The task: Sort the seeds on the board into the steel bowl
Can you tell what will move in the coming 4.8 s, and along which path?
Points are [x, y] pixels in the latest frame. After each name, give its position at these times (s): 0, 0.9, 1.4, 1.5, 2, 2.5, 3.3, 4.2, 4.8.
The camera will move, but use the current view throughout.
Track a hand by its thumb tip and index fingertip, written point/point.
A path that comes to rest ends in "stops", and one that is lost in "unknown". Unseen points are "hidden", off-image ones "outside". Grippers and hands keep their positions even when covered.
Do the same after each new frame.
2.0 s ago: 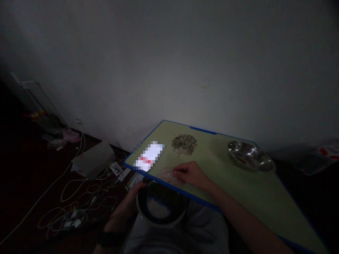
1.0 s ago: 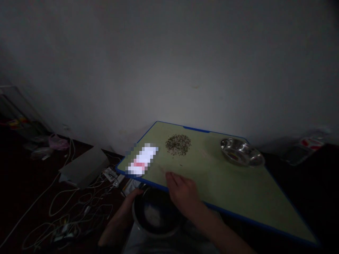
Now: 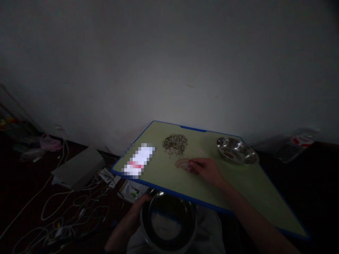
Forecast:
clear plastic protractor: [184, 165] [182, 168] [183, 172] [184, 174] [182, 178] [177, 180] [187, 174] [185, 172] [184, 173]
right hand: [191, 163]/[187, 164] [190, 165]/[186, 168] [191, 173]/[186, 172] [192, 175]/[187, 174] [189, 188]/[183, 182] [186, 196]/[178, 187] [195, 187]/[189, 179] [194, 180]/[189, 175] [194, 179]/[188, 175]

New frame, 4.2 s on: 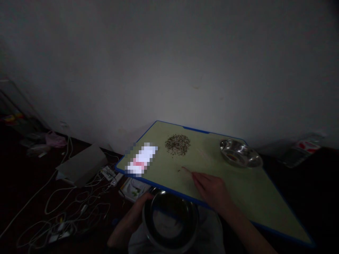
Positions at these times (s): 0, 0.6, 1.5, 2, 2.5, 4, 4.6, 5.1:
clear plastic protractor: [188, 172] [186, 174] [168, 171] [158, 169] [173, 165] hidden [191, 152] [201, 149]
right hand: [196, 180]/[191, 176] [196, 180]/[190, 176] [188, 197]/[181, 191] [162, 182]/[159, 172] [175, 175]/[172, 171] [201, 167]/[198, 164] [193, 155]/[193, 160] [201, 146]/[202, 153]

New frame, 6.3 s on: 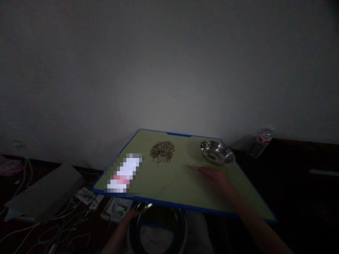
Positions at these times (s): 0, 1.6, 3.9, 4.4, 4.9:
clear plastic protractor: [194, 169] [171, 150] [163, 160] stops
right hand: [205, 173]/[197, 170] [175, 149]/[174, 150] [167, 157]/[164, 156] [167, 158]/[164, 157] [167, 158]/[164, 159]

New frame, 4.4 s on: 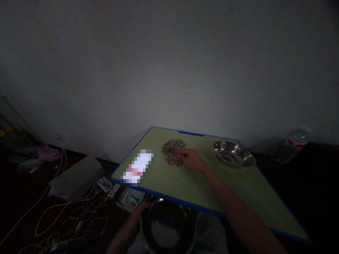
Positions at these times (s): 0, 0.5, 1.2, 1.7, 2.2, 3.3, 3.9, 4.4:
right hand: [179, 155]/[175, 154] [178, 156]/[175, 157] [178, 156]/[177, 159] [178, 158]/[177, 162] stops

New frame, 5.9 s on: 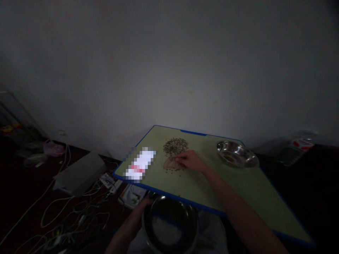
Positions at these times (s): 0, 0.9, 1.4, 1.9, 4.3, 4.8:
dark-looking steel bowl: [171, 225] [170, 225] [170, 226] [170, 225] [165, 214] [165, 213]
clear plastic protractor: [172, 164] [172, 165] [173, 167] [175, 168] [183, 184] [191, 175]
left hand: [153, 200]/[157, 203] [153, 200]/[156, 204] [153, 200]/[158, 204] [155, 199]/[158, 203] [150, 197]/[148, 202] [150, 195]/[149, 200]
right hand: [177, 160]/[174, 161] [177, 161]/[174, 162] [177, 162]/[175, 165] [178, 163]/[176, 166] [188, 182]/[186, 187] [197, 175]/[193, 176]

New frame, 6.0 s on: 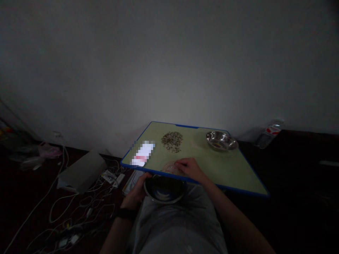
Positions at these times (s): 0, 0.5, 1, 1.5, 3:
clear plastic protractor: [173, 169] [172, 170] [170, 167] [171, 160] [176, 157]
right hand: [177, 165]/[175, 169] [177, 165]/[176, 170] [175, 164]/[174, 169] [175, 164]/[173, 161] [180, 165]/[178, 162]

